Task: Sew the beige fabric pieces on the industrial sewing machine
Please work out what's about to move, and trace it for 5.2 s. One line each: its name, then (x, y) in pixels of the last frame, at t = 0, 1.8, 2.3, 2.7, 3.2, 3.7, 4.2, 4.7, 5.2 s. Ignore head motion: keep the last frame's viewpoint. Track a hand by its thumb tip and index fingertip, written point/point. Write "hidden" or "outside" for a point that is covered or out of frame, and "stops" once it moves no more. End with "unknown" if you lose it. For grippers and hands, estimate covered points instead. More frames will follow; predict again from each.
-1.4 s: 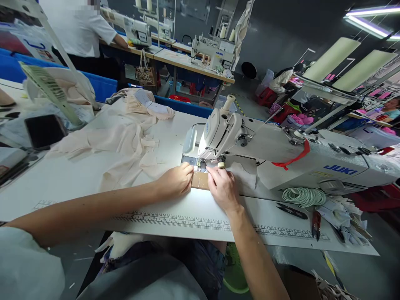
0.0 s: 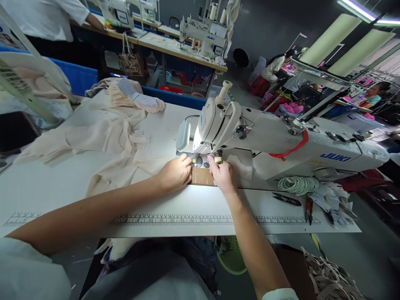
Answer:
small white mesh piece: hidden hidden (226, 173) (201, 182) (183, 175) (185, 177) (191, 177) (189, 177) (188, 177)
beige fabric panel: hidden hidden hidden hidden (89, 140) (86, 150) (145, 195) (150, 192) (150, 192)
right hand: (208, 156)/(207, 168) (200, 250)/(192, 249) (235, 179)/(236, 182) (205, 188)/(207, 186) (194, 174)/(191, 172) (202, 179)/(196, 177) (192, 187)/(189, 183) (196, 184)/(192, 180) (193, 185)/(189, 177)

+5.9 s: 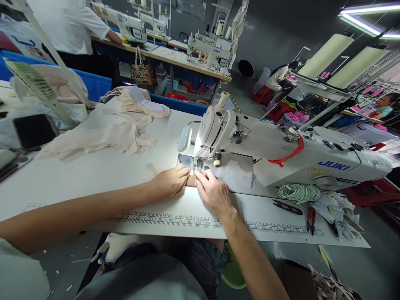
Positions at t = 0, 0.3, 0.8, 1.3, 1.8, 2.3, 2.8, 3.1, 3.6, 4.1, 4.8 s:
small white mesh piece: (193, 172) (199, 168) (199, 168) (201, 166) (201, 165) (183, 167) (178, 179) (184, 181) (182, 182) (181, 181) (186, 178)
beige fabric panel: (153, 188) (158, 182) (158, 181) (158, 176) (157, 174) (138, 195) (110, 214) (106, 196) (106, 196) (119, 176) (131, 157)
beige fabric panel: hidden hidden hidden hidden hidden hidden hidden (94, 140) (53, 133) (116, 201) (164, 186)
left hand: (186, 181)/(189, 179) (189, 174)/(194, 171) (190, 173)/(193, 171) (189, 173)/(192, 172) (190, 168)/(191, 168) (175, 169)/(170, 174) (145, 175)/(142, 180) (137, 158)/(132, 155) (48, 95)/(49, 95) (149, 172)/(144, 179) (186, 171)/(183, 173)
right hand: (199, 180)/(194, 172) (207, 176)/(201, 171) (205, 178)/(200, 175) (210, 162)/(210, 176) (210, 163)/(210, 175) (179, 178)/(185, 176) (183, 176)/(181, 178) (193, 175)/(193, 179) (201, 179)/(195, 181) (188, 190)/(183, 183) (192, 187)/(186, 178)

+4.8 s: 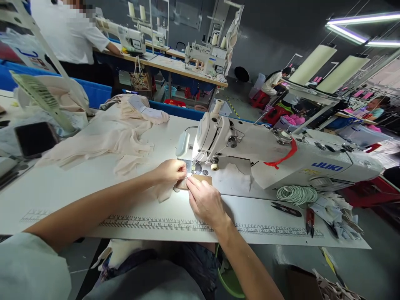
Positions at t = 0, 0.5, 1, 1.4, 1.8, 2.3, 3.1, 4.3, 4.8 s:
small white mesh piece: (185, 182) (190, 179) (190, 178) (193, 178) (196, 171) (199, 172) (200, 170) hidden hidden
beige fabric panel: (131, 163) (131, 162) (132, 163) (131, 163) (130, 162) (131, 164) (133, 164) (57, 213) hidden
beige fabric panel: (164, 190) (164, 189) (165, 190) (164, 190) (165, 186) (167, 185) (167, 180) outside hidden
left hand: (185, 175)/(182, 177) (185, 175)/(183, 178) (185, 174)/(183, 177) (184, 189)/(191, 187) (187, 184)/(188, 182) (190, 180)/(188, 182) (189, 178)/(187, 180) (77, 243)/(62, 253) (121, 248)/(106, 252)
right hand: (192, 191)/(185, 182) (200, 185)/(193, 181) (197, 188)/(190, 178) (196, 188)/(190, 180) (208, 180)/(200, 171) (210, 180)/(202, 173) (207, 166)/(205, 179) (153, 286)/(150, 290) (172, 246)/(173, 251)

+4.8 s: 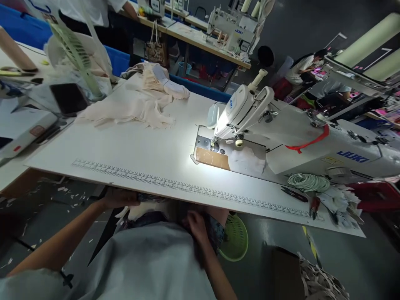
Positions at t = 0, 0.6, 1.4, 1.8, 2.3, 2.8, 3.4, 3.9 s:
small white mesh piece: hidden (241, 159) (239, 157) (201, 157) (201, 157) (201, 157) (200, 158) (206, 157)
beige fabric panel: hidden hidden hidden hidden (126, 105) (127, 107) (139, 113) (178, 152)
left hand: (143, 204)/(131, 206) (229, 194)/(234, 193) (233, 156)/(228, 161) (184, 144)/(183, 145) (158, 123)/(158, 123) (162, 122)/(162, 121) (166, 117)/(164, 118) (207, 152)/(204, 155)
right hand: (186, 209)/(185, 214) (250, 158)/(248, 159) (253, 162)/(250, 163) (245, 148)/(241, 145) (245, 150)/(241, 146) (218, 161)/(209, 159) (212, 165)/(206, 159) (208, 164)/(206, 163)

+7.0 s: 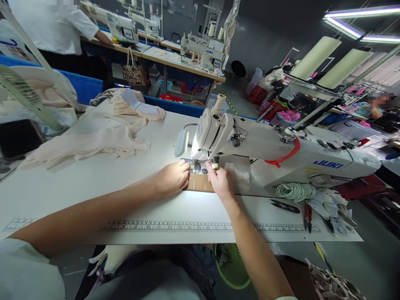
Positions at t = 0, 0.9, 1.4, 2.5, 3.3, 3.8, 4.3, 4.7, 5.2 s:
small white mesh piece: (198, 169) (180, 180) (182, 182) (180, 184) (190, 178) (191, 178) (193, 177) (193, 174) (195, 171)
beige fabric panel: hidden (129, 203) (92, 189) (92, 189) (115, 177) (114, 179) (115, 181) (116, 182) (114, 179)
beige fabric panel: hidden hidden (97, 143) (120, 202) (160, 191) (162, 191) (161, 187) (157, 181) (157, 179)
right hand: (207, 164)/(205, 175) (178, 180)/(175, 181) (195, 179)/(191, 179) (187, 187)/(186, 178) (196, 183)/(193, 178) (198, 182)/(193, 178) (193, 184)/(192, 182) (199, 179)/(194, 174) (203, 177)/(198, 171)

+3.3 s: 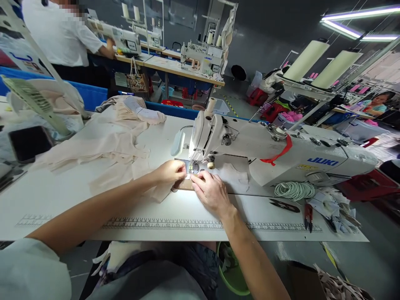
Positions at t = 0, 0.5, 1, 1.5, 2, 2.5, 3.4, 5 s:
small white mesh piece: (188, 178) (189, 178) (191, 177) (191, 174) (193, 172) (196, 169) (191, 172) hidden
beige fabric panel: (159, 191) (161, 191) (160, 187) (157, 181) (157, 179) (157, 179) (158, 177) hidden
left hand: (186, 175)/(181, 177) (185, 174)/(182, 177) (185, 175)/(186, 179) (184, 185)/(186, 183) (187, 178)/(187, 179) (188, 179)/(184, 181) (180, 163)/(180, 165) unknown
right hand: (194, 183)/(191, 178) (196, 182)/(192, 178) (191, 184)/(191, 182) (196, 179)/(192, 174) (201, 177)/(196, 172) (205, 162)/(207, 175) (194, 174)/(192, 178) (234, 176)/(235, 178)

